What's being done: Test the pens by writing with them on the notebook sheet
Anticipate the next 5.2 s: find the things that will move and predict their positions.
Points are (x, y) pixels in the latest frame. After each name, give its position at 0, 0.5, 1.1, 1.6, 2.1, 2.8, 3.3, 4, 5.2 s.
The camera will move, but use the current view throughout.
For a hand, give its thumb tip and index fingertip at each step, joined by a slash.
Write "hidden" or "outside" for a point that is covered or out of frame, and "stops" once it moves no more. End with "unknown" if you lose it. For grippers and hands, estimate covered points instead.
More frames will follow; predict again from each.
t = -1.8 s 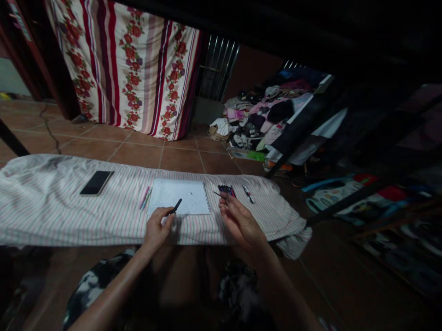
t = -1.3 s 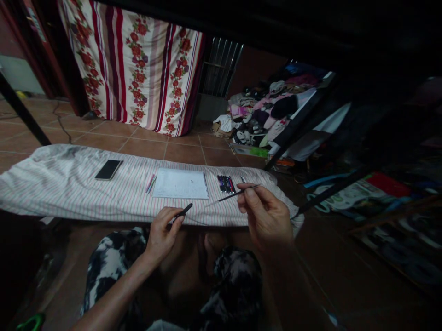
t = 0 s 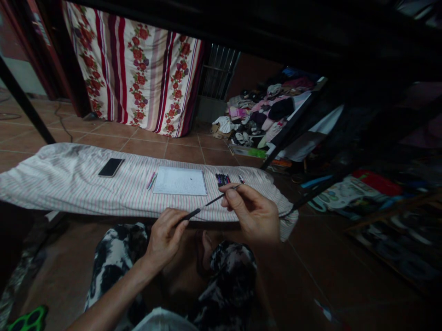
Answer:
black pen barrel: (186, 217) (189, 218) (189, 214) (182, 205) (176, 192) (175, 193) (175, 192) (179, 202) (184, 223)
thin ink refill: (217, 199) (207, 203) hidden hidden hidden hidden hidden hidden hidden
small silver pen tip: (191, 178) (191, 178) (191, 178) (191, 178) (191, 178) (190, 177) (188, 175) (210, 191) (199, 203)
left hand: (186, 222)/(191, 217) (189, 224)/(194, 218) (189, 220)/(193, 215) (181, 210)/(183, 206) (177, 195)/(176, 192) (174, 195)/(177, 192) (173, 195)/(176, 191) (178, 207)/(180, 203) (182, 230)/(184, 227)
right hand: (228, 190)/(220, 192) (213, 197)/(206, 197) (199, 206)/(196, 198) (204, 195)/(202, 193) (196, 183)/(195, 185) (191, 178)/(190, 178) (189, 176)/(187, 177) (209, 193)/(208, 192) (200, 203)/(198, 199)

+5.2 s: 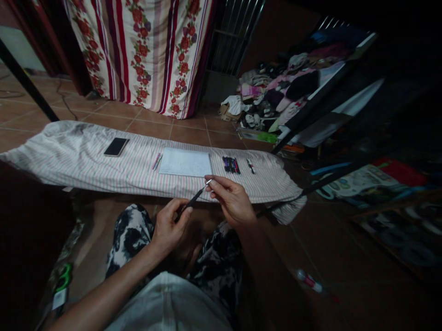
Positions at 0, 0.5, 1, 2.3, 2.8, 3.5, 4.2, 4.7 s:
black pen barrel: (191, 202) (190, 210) (189, 213) (188, 209) stops
small silver pen tip: (209, 182) (206, 192) (207, 197) (205, 193) (208, 191) (203, 193) stops
left hand: (189, 209)/(192, 206) (187, 217)/(190, 213) (188, 219)/(191, 216) (186, 216)/(189, 213) stops
right hand: (209, 183)/(207, 178) (209, 190)/(205, 187) (210, 192)/(206, 191) (208, 191)/(205, 189) (209, 188)/(206, 187) (206, 190)/(202, 189) (205, 192)/(202, 189) (204, 194)/(200, 191)

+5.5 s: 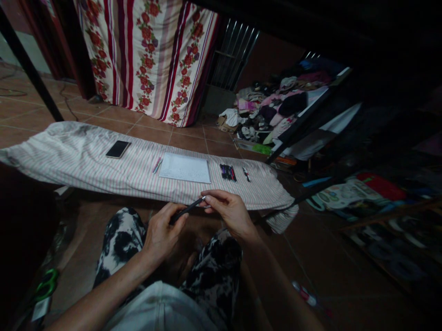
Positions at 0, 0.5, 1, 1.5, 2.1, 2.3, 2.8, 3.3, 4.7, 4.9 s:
left hand: (185, 215)/(187, 211) (186, 217)/(190, 213) (185, 219)/(191, 214) (189, 220)/(190, 216) (192, 220)/(192, 219) stops
right hand: (205, 197)/(202, 195) (206, 201)/(202, 198) (204, 202)/(205, 206) (205, 201)/(201, 194) (205, 204)/(201, 199) (205, 205)/(203, 201) (207, 204)/(202, 195) (203, 206)/(203, 202) stops

